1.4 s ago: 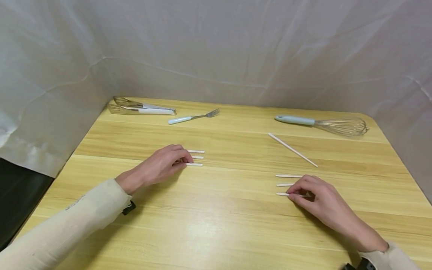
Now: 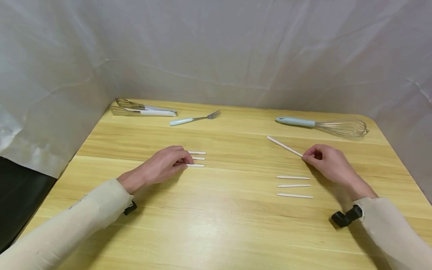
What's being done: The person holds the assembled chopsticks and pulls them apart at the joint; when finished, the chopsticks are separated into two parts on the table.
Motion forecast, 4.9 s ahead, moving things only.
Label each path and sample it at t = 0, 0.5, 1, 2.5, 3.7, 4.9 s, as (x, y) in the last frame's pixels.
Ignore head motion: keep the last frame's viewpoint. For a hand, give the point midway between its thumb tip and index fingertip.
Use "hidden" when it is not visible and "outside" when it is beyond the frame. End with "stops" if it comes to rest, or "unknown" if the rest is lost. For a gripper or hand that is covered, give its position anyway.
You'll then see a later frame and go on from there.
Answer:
white chopstick handle half: (279, 143) (273, 139) (246, 155) (227, 177) (203, 164) (190, 167)
white chopstick tapered tip half: (303, 157) (301, 152) (278, 161) (262, 182) (286, 167) (300, 160)
left hand: (191, 165) (190, 165) (196, 162) (236, 181) (215, 169) (193, 169)
right hand: (304, 157) (302, 153) (281, 164) (254, 183) (278, 171) (296, 160)

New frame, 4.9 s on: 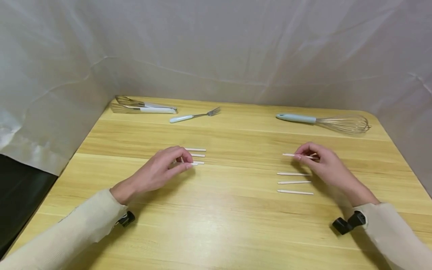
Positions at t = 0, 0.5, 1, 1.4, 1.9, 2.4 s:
white chopstick tapered tip half: (300, 156) (292, 166) (292, 166) (292, 166) (292, 166) hidden
left hand: (193, 166) (194, 169) (198, 173) (199, 174) (193, 173) (188, 171)
right hand: (296, 156) (288, 166) stops

